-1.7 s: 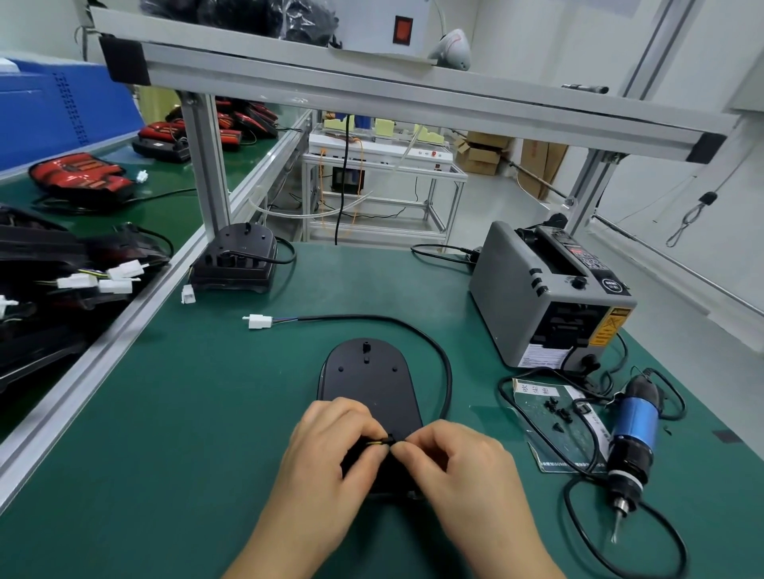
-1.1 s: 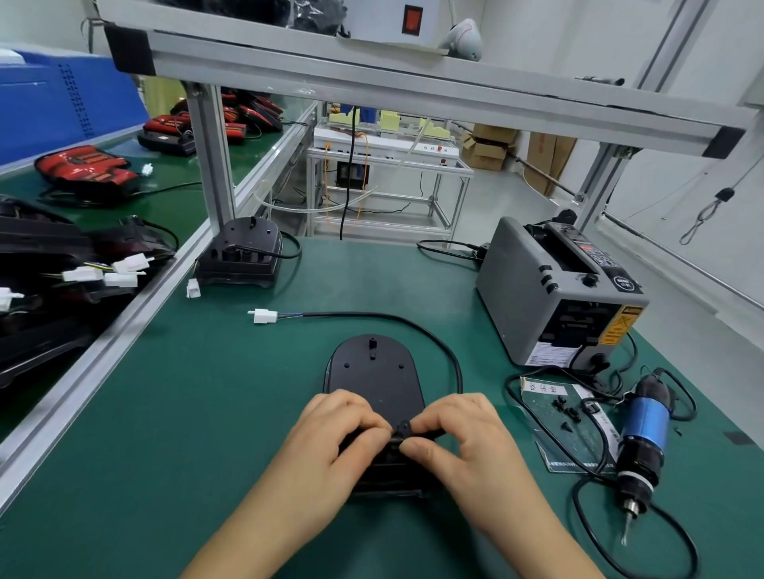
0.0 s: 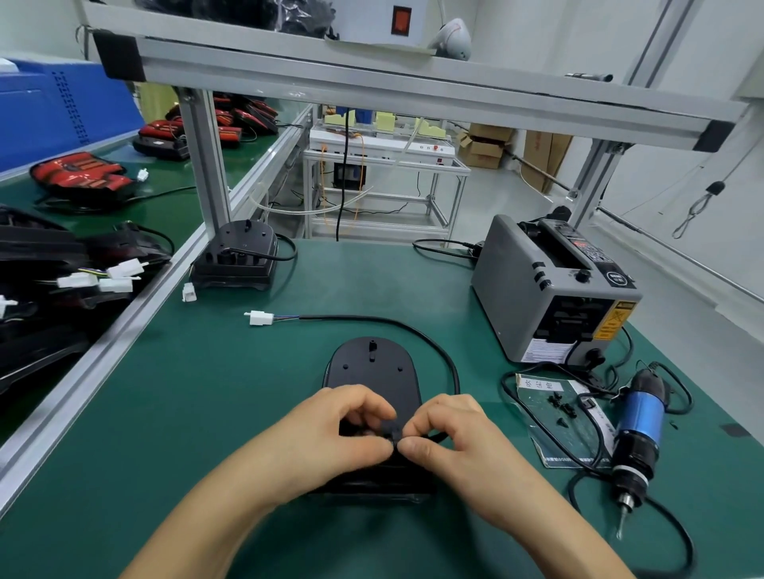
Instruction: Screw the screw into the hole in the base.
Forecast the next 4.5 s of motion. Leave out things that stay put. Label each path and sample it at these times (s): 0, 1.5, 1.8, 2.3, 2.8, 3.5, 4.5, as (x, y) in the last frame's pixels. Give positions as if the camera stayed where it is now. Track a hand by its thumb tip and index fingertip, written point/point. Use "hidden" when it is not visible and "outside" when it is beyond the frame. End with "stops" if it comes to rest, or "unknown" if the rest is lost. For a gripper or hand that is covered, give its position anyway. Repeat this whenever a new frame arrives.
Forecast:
small black screw: hidden hidden hidden hidden (556, 416) (401, 421) (392, 430)
left hand: (397, 448)/(401, 426) (390, 448)/(394, 435) stops
right hand: (392, 443)/(405, 453) (390, 447)/(403, 457) (391, 443)/(404, 449) (448, 409)/(451, 410) (558, 409)/(580, 421) (398, 421)/(402, 417) (390, 426)/(396, 433)

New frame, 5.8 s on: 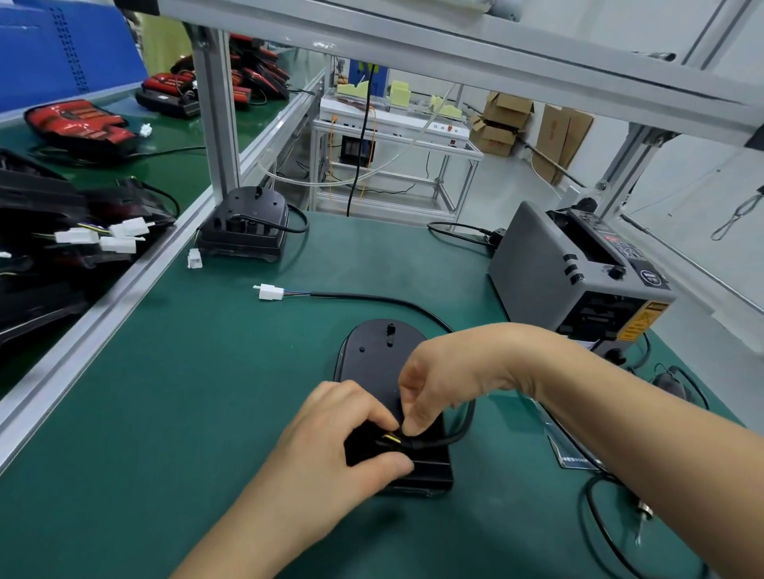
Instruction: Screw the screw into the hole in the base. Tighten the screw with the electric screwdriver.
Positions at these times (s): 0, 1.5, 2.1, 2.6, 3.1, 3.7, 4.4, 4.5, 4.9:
blue and black electric screwdriver: (666, 389) (666, 389) (666, 389) (657, 440) (651, 436) (749, 395) (541, 263) (535, 262) (525, 262)
left hand: (410, 465)/(397, 439) (385, 448)/(401, 448) stops
right hand: (396, 428)/(406, 418) (396, 424)/(408, 417) (464, 374)/(470, 385) (670, 414)/(695, 420) (640, 385)/(655, 413) outside/(738, 342) (553, 200)/(533, 201) (541, 201)/(525, 203) (530, 201)/(515, 202)

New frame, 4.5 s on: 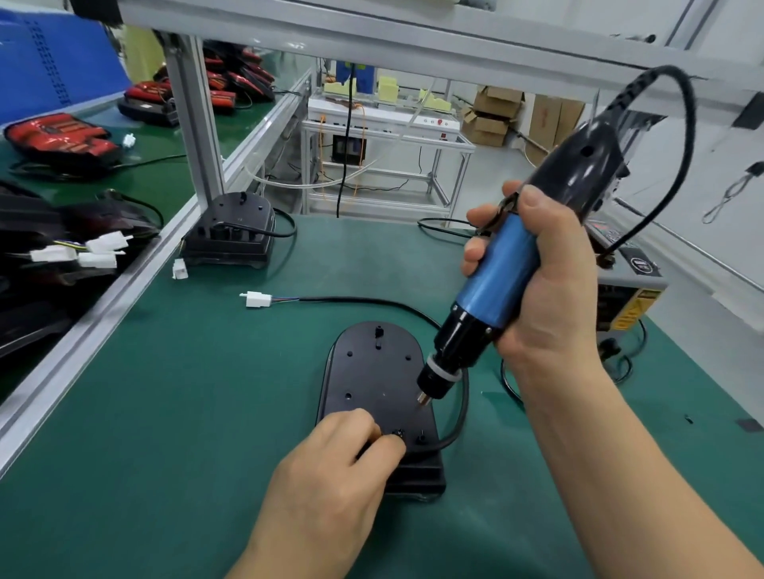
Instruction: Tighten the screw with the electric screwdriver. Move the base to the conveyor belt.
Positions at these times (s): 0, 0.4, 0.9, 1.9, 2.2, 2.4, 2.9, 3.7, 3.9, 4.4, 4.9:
blue and black electric screwdriver: (509, 261) (498, 263) (486, 268) (458, 272) (457, 271) (455, 272) (464, 270) (484, 267) (483, 268) (685, 347) (684, 427)
right hand: (515, 196)/(500, 199) (503, 197)/(490, 199) (489, 196)/(475, 197) (441, 201)/(434, 208) (439, 203)/(429, 205) (431, 204)/(417, 200) (445, 201)/(430, 204) (462, 203)/(448, 210) (460, 206)/(446, 212) (698, 248)/(667, 265) (683, 361)/(676, 385)

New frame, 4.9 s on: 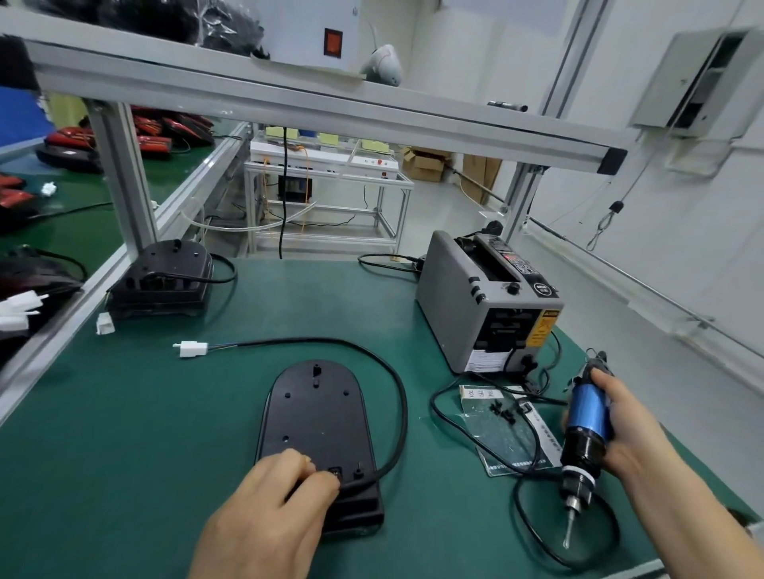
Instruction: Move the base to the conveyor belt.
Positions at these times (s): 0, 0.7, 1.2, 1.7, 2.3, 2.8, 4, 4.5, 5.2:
blue and black electric screwdriver: (585, 427) (564, 429) (564, 430) (562, 430) (556, 428) stops
small piece of black tape: hidden hidden hidden hidden hidden (517, 323) (465, 351) (327, 408) (327, 403)
left hand: (326, 493)/(336, 499) (326, 487)/(342, 498) (336, 485)/(343, 489) (357, 485)/(344, 474) (341, 497)/(332, 451) (333, 499)/(328, 458) (319, 476)/(329, 465) (319, 414)/(320, 419) (285, 435)/(284, 453)
right hand: (583, 368)/(581, 390) (556, 377)/(568, 401) (561, 380)/(581, 395) (558, 386)/(584, 383) (518, 331)/(513, 336) (514, 324)/(511, 336) (473, 350)/(469, 358) (331, 405)/(337, 411) (331, 400)/(341, 413)

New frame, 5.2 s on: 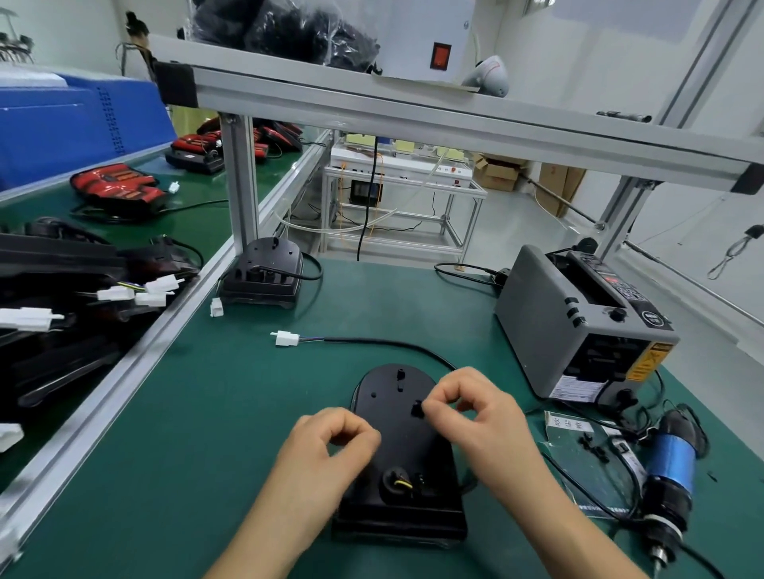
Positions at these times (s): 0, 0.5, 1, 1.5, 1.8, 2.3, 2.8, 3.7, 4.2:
small piece of black tape: (418, 409) (387, 399) (370, 434) (370, 433) (369, 433) (370, 433) (370, 433) hidden hidden
left hand: (377, 434)/(376, 451) (357, 432)/(385, 406) (354, 441)/(366, 401) (354, 439)/(358, 397) (353, 442)/(359, 400) (355, 439)/(362, 398) (338, 435)/(374, 414) (313, 454)/(364, 428) (323, 479)/(389, 433)
right hand: (421, 407)/(434, 422) (389, 398)/(391, 402) (371, 423)/(374, 436) (375, 422)/(381, 438) (374, 423)/(381, 442) (372, 421)/(383, 439) (371, 422)/(381, 434) (423, 441)/(405, 421) (438, 440)/(411, 426)

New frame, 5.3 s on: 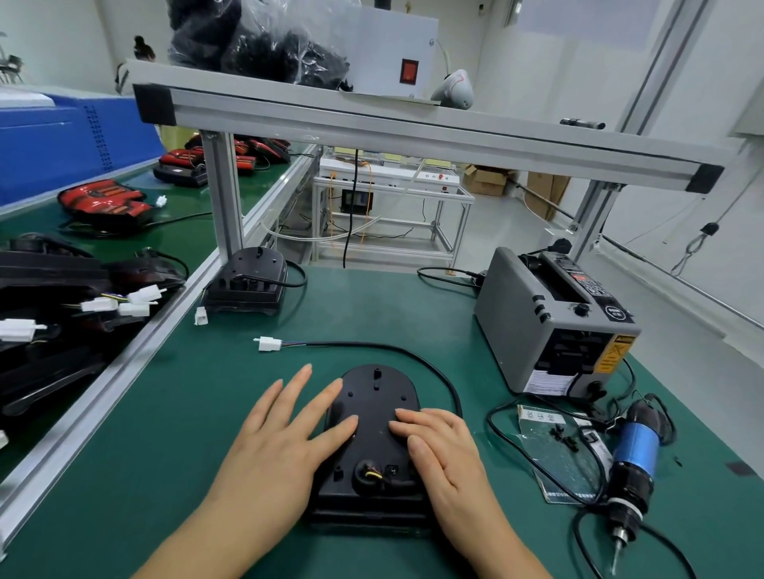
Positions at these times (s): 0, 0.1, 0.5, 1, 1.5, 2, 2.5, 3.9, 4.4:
black plastic base with cable: (372, 446) (372, 446) (372, 446) (372, 446) (372, 446) (393, 441) (413, 460) (333, 373) (294, 351)
small piece of black tape: hidden (348, 432) (348, 432) (348, 432) (348, 432) (369, 431) (377, 448) (295, 371) (263, 348)
left hand: (284, 487)/(345, 436) (295, 455)/(357, 401) (263, 509)/(344, 442) (290, 454)/(361, 408) (310, 442)/(330, 446) (347, 456)/(339, 424) (277, 344)/(274, 333) (318, 425)/(316, 426) (289, 388)/(279, 394)
right hand: (411, 434)/(387, 424) (416, 433)/(391, 423) (446, 429)/(431, 417) (438, 431)/(423, 426) (445, 432)/(451, 411) (414, 437)/(428, 412) (423, 424)/(423, 409) (364, 353)/(340, 361) (357, 390)/(349, 376)

